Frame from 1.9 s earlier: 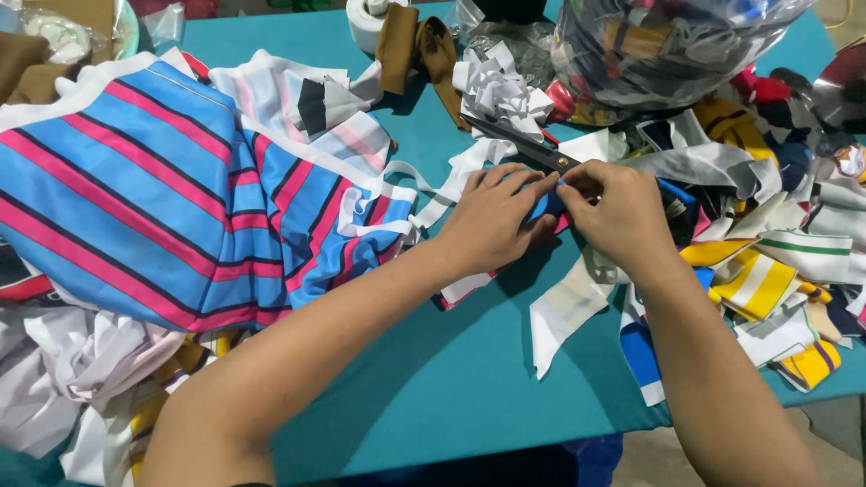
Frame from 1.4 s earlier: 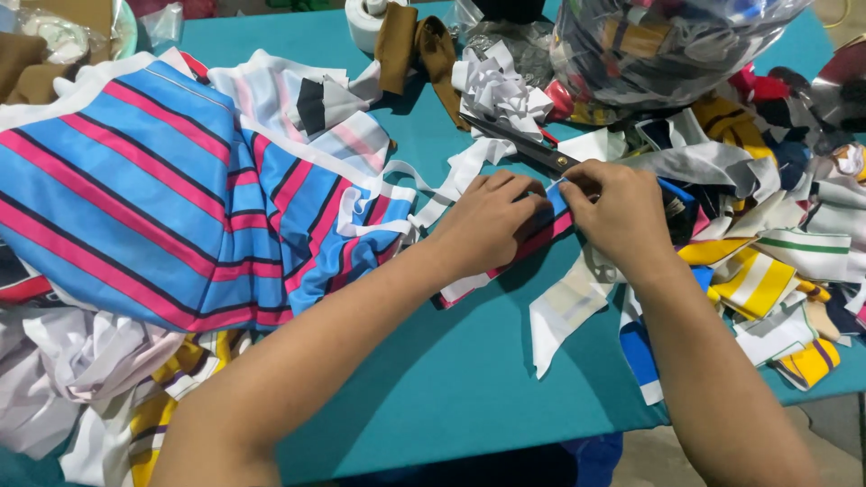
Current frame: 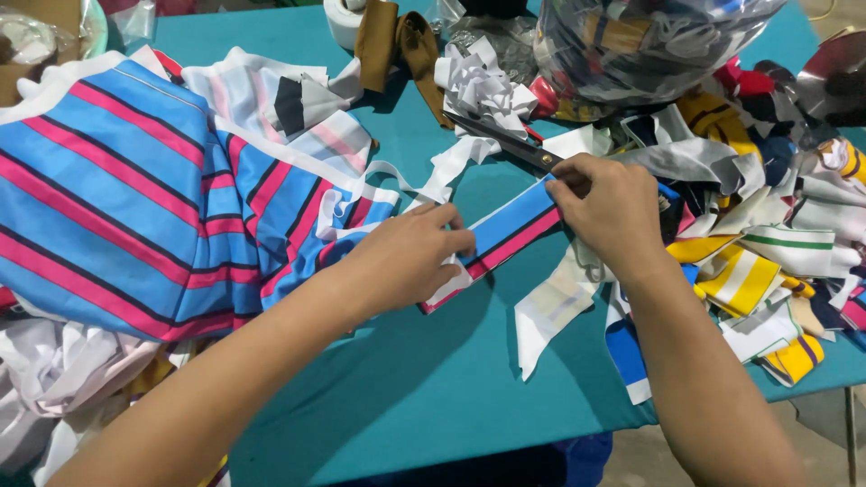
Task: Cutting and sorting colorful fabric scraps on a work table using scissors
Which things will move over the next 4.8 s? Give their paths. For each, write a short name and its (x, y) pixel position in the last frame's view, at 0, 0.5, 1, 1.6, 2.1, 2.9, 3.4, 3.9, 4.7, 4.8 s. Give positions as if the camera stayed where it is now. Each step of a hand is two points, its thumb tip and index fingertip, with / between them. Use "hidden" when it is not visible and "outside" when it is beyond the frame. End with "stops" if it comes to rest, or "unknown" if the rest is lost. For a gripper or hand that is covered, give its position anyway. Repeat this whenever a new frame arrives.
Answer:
left hand: (454, 266)/(472, 247) (410, 304)/(422, 304) (511, 226)/(537, 216) (503, 213)/(527, 208) (497, 202)/(522, 186) (491, 210)/(519, 210) (494, 205)/(529, 174) (509, 211)/(529, 187) (515, 183)/(524, 179) (513, 185)/(522, 180)
right hand: (558, 186)/(554, 174) (556, 185)/(552, 174) (556, 188)/(550, 172) (547, 198)/(545, 174) (537, 192)/(532, 177) (544, 214)/(545, 193) (539, 223)/(541, 206) (537, 223)/(538, 205) (542, 195)/(532, 180) (538, 196)/(532, 179)

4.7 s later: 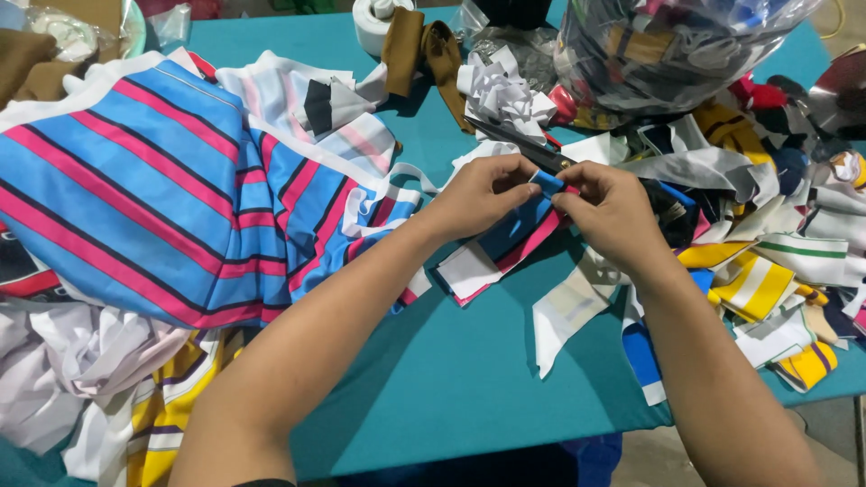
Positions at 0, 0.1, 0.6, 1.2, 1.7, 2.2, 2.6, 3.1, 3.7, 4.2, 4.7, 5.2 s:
blue and pink striped fabric strip: (509, 237) (508, 235) (509, 236) (506, 234) (510, 221) (515, 218) (516, 216) (518, 217) (517, 219) (514, 218) (511, 216) (521, 205)
left hand: (533, 187)/(542, 183) (531, 188)/(540, 184) (528, 189)/(541, 179) (524, 186)/(535, 168) (525, 170)/(536, 149) (517, 163)/(538, 155) (514, 163)/(538, 154) (521, 161)/(544, 157) (529, 170)/(543, 153) (525, 176)/(533, 160) (531, 183)/(531, 162) (527, 172)/(532, 163)
right hand: (559, 198)/(549, 185) (555, 200)/(549, 183) (546, 195)/(547, 176) (547, 204)/(536, 186) (546, 183)/(544, 169) (537, 183)/(535, 172) (565, 160)/(567, 140) (533, 188)/(544, 158) (538, 179)/(539, 172) (541, 181)/(540, 168) (535, 187)/(532, 163) (547, 175)/(550, 159)

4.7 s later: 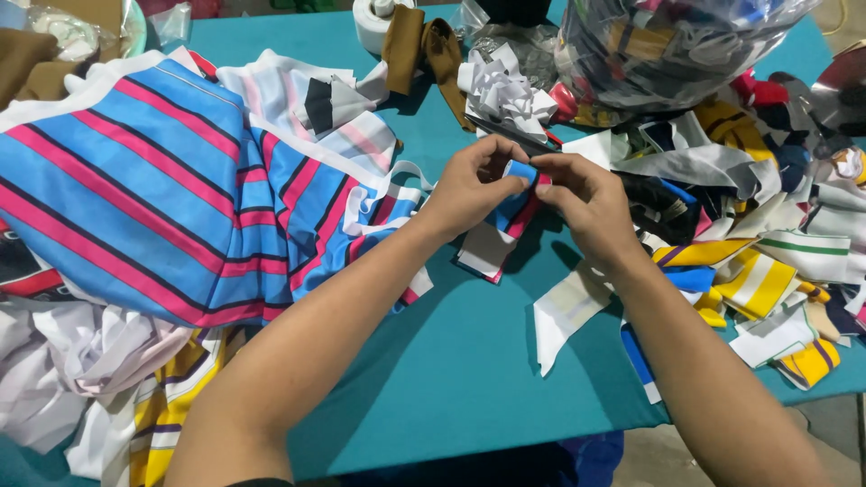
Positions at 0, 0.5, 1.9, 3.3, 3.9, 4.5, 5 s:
blue and pink striped fabric strip: (510, 214) (520, 203) (525, 203) (494, 234) (480, 243) (489, 245) (510, 236)
left hand: (530, 180)/(530, 159) (527, 169)/(532, 160) (524, 161)/(534, 148) (467, 258)/(470, 223) (437, 254)/(440, 245) (450, 266)/(460, 254) (486, 248)/(508, 231)
right hand: (535, 184)/(532, 160) (547, 172)/(549, 156) (540, 172)/(544, 157) (525, 202)/(523, 192) (517, 218)/(513, 209) (523, 217)/(518, 207) (527, 212)/(524, 199)

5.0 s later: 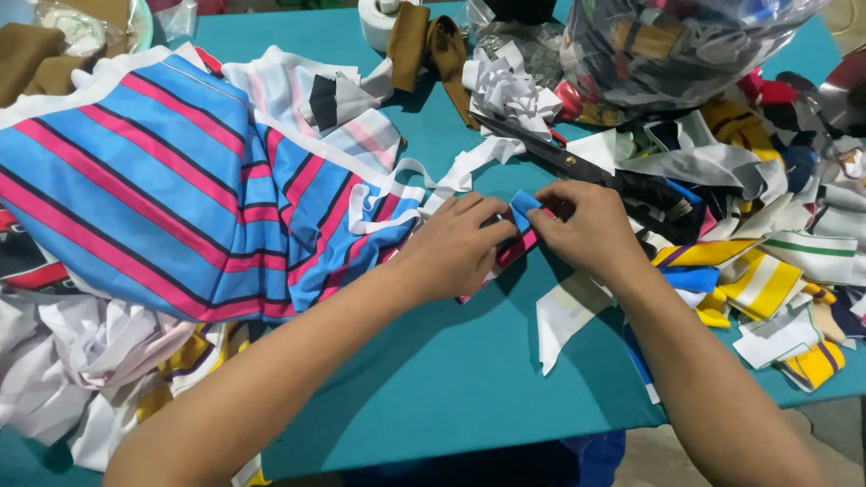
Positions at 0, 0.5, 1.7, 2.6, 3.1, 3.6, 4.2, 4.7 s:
blue and pink striped fabric strip: (516, 235) (518, 230) (504, 243) (500, 232) (492, 225) (489, 219) (493, 214) (492, 210)
left hand: (491, 247)/(513, 231) (493, 259)/(508, 242) (496, 231)/(503, 191) (496, 220)/(500, 198) (485, 209)/(497, 195) stops
right hand: (532, 212)/(530, 199) (527, 222)/(533, 205) (517, 240)/(523, 226) (515, 214)/(512, 192) (517, 211)/(513, 192) (508, 211)/(505, 191) (501, 216)/(503, 189) (508, 210)/(505, 193)

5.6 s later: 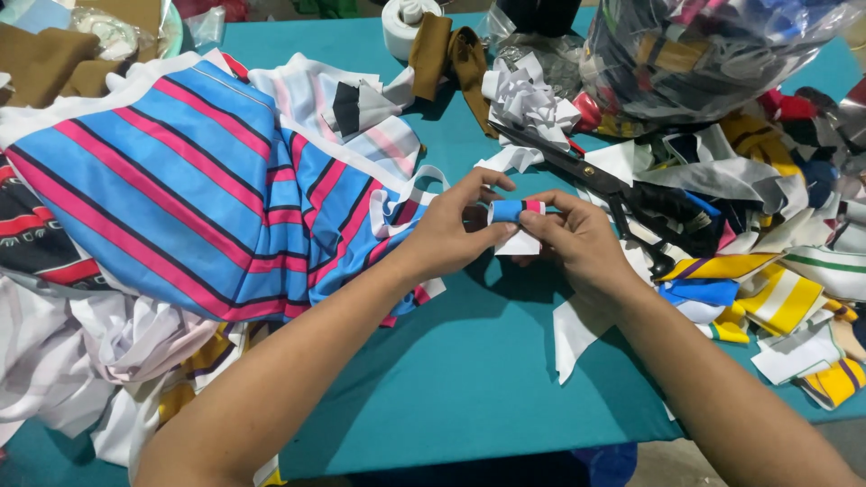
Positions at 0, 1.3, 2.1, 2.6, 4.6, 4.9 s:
left hand: (508, 226)/(511, 188) (507, 217)/(511, 198) (519, 203)/(501, 234) (528, 216)/(490, 247) (521, 225)/(495, 248) (517, 219)/(504, 225)
right hand: (522, 216)/(516, 204) (520, 224)/(524, 202) (515, 229)/(520, 201) (514, 237)/(511, 222) (794, 157)/(798, 105) (639, 201)/(639, 166)

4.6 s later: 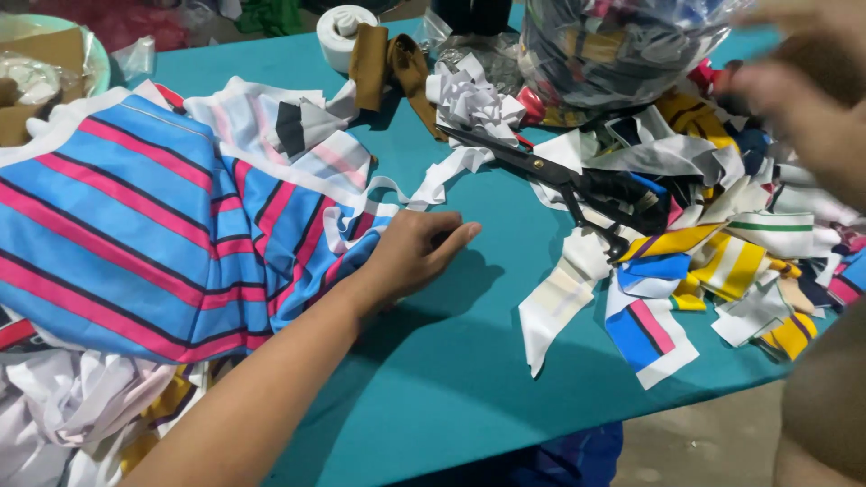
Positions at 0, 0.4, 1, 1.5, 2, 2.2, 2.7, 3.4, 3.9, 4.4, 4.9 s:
large black scissors: (540, 165) (540, 165) (561, 156) (632, 136) (643, 139) (633, 146) (604, 155) stops
narrow white fabric strip: (437, 179) (437, 179) (434, 172) (476, 197) (465, 201) (464, 209) (454, 225) hidden hidden hidden hidden
bunch of white fabric trimmings: (472, 100) (472, 100) (472, 100) (472, 100) (477, 95) (477, 123) (478, 170) (444, 161) stops
wide white fabric strip with pointed end: (558, 295) (558, 295) (558, 295) (558, 295) (558, 295) (558, 295) (558, 295) (534, 234) (578, 244) (580, 237) (438, 220)
yellow fabric strip with purple stripe: (670, 241) (670, 241) (670, 241) hidden hidden hidden hidden hidden hidden (664, 244) (492, 234)
left hand: (479, 225)/(457, 251) (474, 220)/(463, 227) (462, 227)/(453, 196) (477, 242)/(479, 238) (503, 140)/(511, 113) (490, 149)/(495, 150) (452, 187)/(469, 170) (478, 212)/(492, 206) (561, 224)/(565, 204) (509, 219)/(508, 220) (386, 227)/(386, 215)
right hand: (722, 131)/(718, 81) (589, 187)/(584, 154) (563, 178)/(569, 146) (628, 154)/(651, 135) (636, 158)/(648, 134) (629, 160)/(638, 140) (621, 156)/(627, 131) (568, 186)/(565, 153) (588, 159)/(594, 154) (694, 121)/(688, 115) (527, 179)/(515, 149)

